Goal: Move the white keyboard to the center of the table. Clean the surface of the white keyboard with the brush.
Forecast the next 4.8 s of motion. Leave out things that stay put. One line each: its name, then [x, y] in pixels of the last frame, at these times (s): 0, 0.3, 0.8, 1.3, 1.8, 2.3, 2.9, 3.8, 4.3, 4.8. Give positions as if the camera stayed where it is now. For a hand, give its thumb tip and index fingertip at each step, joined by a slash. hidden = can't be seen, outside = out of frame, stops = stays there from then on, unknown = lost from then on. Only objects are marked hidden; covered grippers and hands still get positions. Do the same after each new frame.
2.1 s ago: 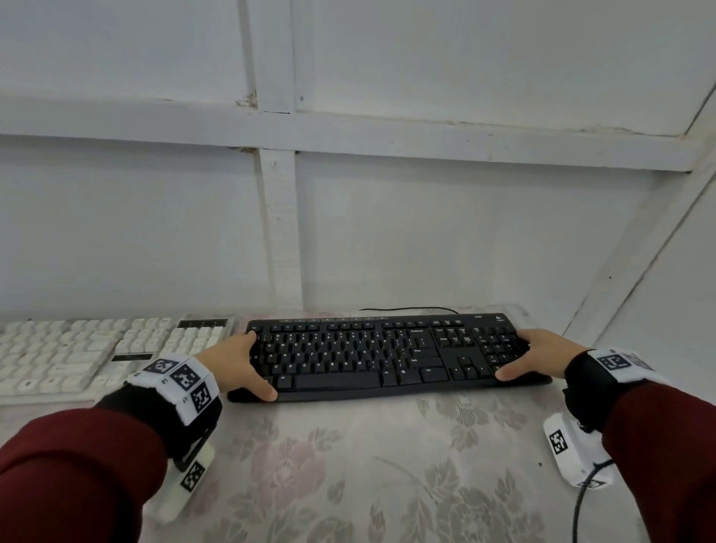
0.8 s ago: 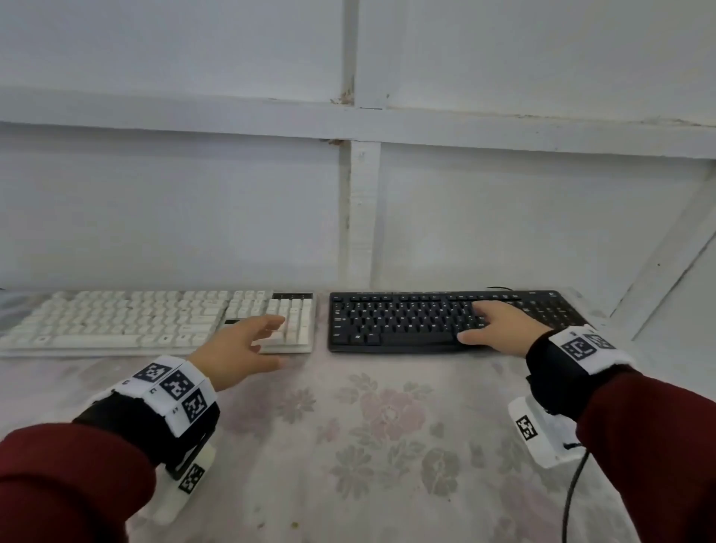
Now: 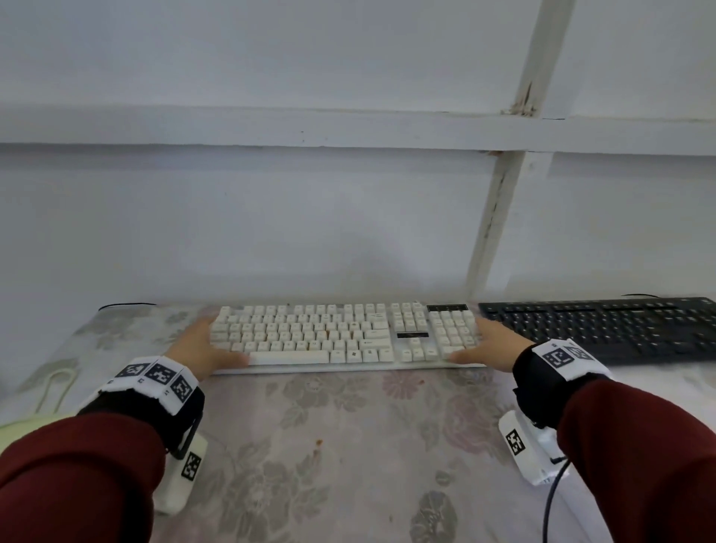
white keyboard: [345, 337] [347, 337] [349, 345] [369, 397] [427, 445] [445, 461] [461, 464] stops
green brush with yellow bristles: [25, 429] [25, 429] [25, 429] [25, 429] [25, 429] [25, 429] [25, 429] [108, 463] [97, 457] [293, 360]
left hand: [241, 365]/[221, 327] [247, 364]/[219, 322] [240, 377]/[208, 336] [257, 456]/[205, 393] [292, 523]/[257, 441] outside/[265, 445] [132, 539]/[147, 419] outside outside outside/[104, 372]
right hand: [450, 358]/[456, 334] [452, 359]/[454, 338] [460, 368]/[468, 350] [524, 423]/[522, 402] [630, 503]/[617, 469] [661, 524]/[645, 490] [294, 423]/[297, 396] [19, 441]/[92, 385] [29, 434]/[58, 427] [291, 355]/[291, 342]

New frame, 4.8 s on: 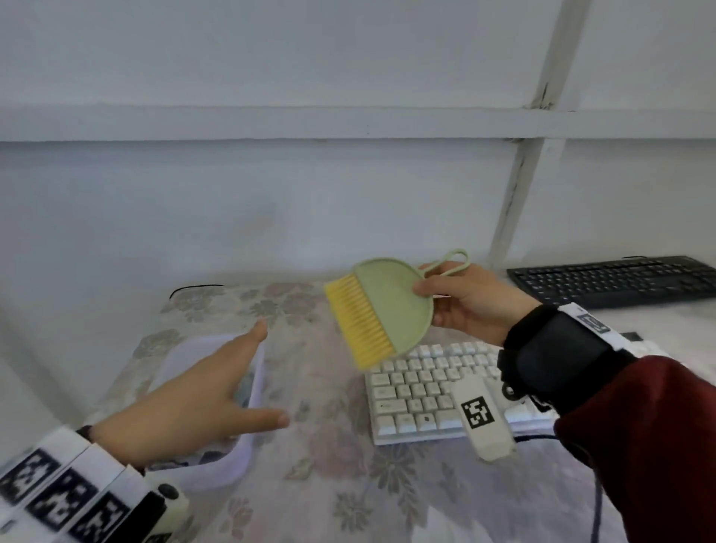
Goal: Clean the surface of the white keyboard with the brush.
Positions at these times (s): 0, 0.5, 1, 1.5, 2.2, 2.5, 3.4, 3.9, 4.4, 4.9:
white keyboard: [517, 384] [511, 386] [500, 386] [503, 385] [498, 383] [492, 383] [497, 383] [495, 381] [497, 382] [504, 383]
green brush with yellow bristles: [388, 307] [660, 325] [641, 342] [653, 336] outside outside outside outside outside outside
left hand: [294, 427]/[273, 308] [485, 423]/[385, 336] [444, 440]/[361, 344] [412, 444]/[381, 331] [409, 448]/[384, 339] [403, 454]/[380, 342] [411, 448]/[383, 338] [419, 454]/[373, 339] [411, 447]/[389, 341] [403, 442]/[410, 340]
right hand: [411, 290]/[409, 280] [698, 315]/[688, 291] [686, 332]/[662, 312] [693, 328]/[677, 309] outside outside outside outside outside outside

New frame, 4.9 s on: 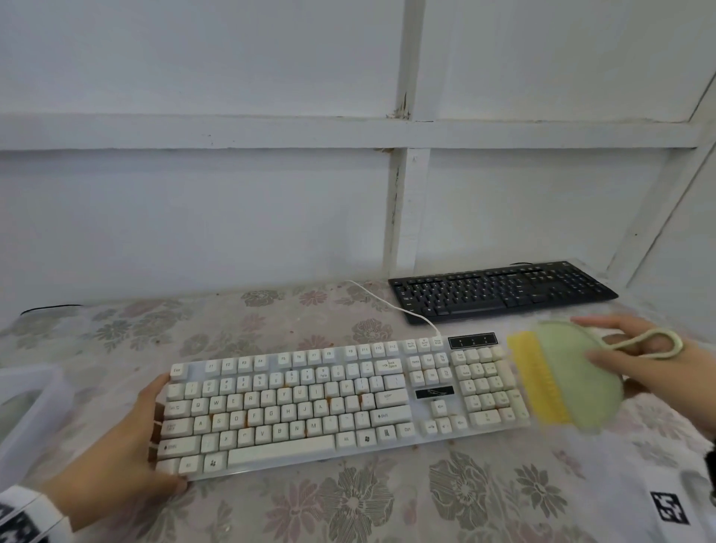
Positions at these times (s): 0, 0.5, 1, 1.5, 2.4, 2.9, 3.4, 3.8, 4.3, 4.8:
green brush with yellow bristles: [572, 374] [536, 370] [534, 359] [532, 362] [527, 406] [522, 400] [520, 385] [510, 347] [515, 391] [516, 397]
right hand: [583, 349]/[569, 317] [547, 355]/[530, 329] [544, 345]/[526, 316] [546, 348]/[534, 324] [534, 397]/[515, 365] [530, 396]/[515, 364] [531, 374]/[512, 351] [526, 335]/[507, 304] [525, 372]/[503, 349] [525, 376]/[505, 343]

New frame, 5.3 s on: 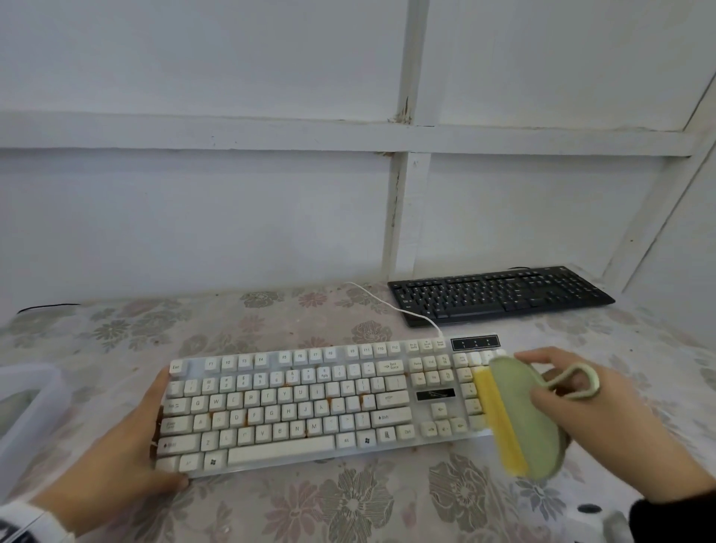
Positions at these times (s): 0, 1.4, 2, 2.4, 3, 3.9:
green brush with yellow bristles: [521, 418] [479, 367] [464, 373] [474, 364] [472, 364] [460, 402]
right hand: [530, 395]/[506, 371] [490, 353]/[472, 329] [473, 353]/[454, 332] [486, 347]/[466, 322] [487, 344]/[468, 322] [469, 380]/[446, 359]

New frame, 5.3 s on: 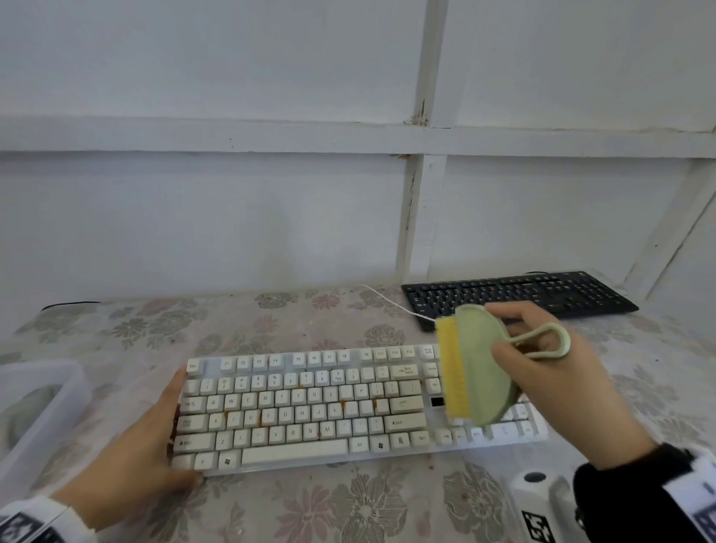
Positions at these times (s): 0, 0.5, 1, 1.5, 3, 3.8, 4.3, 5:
green brush with yellow bristles: [479, 364] [462, 424] [462, 428] [457, 423] [432, 441] [430, 371] [418, 431] [416, 384]
right hand: [494, 346]/[475, 321] [472, 394]/[447, 376] [472, 398]/[448, 383] [466, 400]/[445, 384] [441, 416]/[425, 401] [444, 352]/[429, 328] [422, 397]/[409, 380] [428, 360]/[412, 337]

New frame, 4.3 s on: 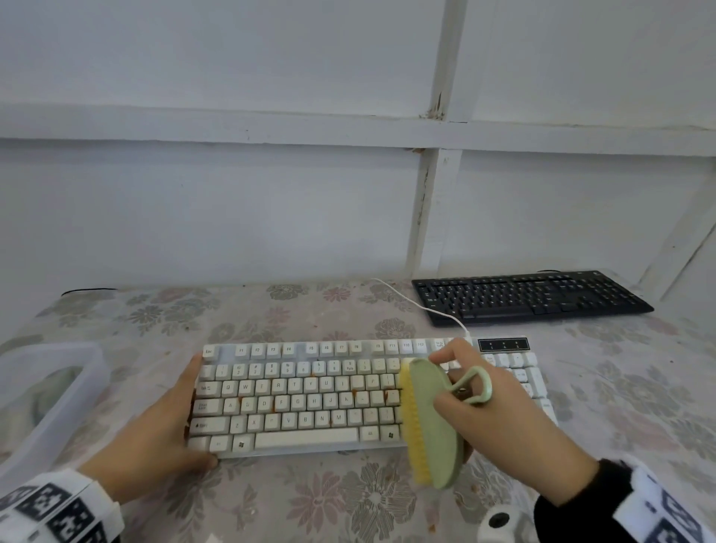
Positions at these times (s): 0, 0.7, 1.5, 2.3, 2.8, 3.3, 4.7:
green brush with yellow bristles: [431, 421] [429, 375] [411, 377] [413, 406] [404, 397] [435, 337] [409, 419]
right hand: [435, 388]/[422, 370] [441, 351]/[427, 328] [421, 355]/[410, 337] [421, 377]/[409, 356] [411, 377]/[405, 360] [452, 317]/[446, 292] [422, 383]/[409, 365]

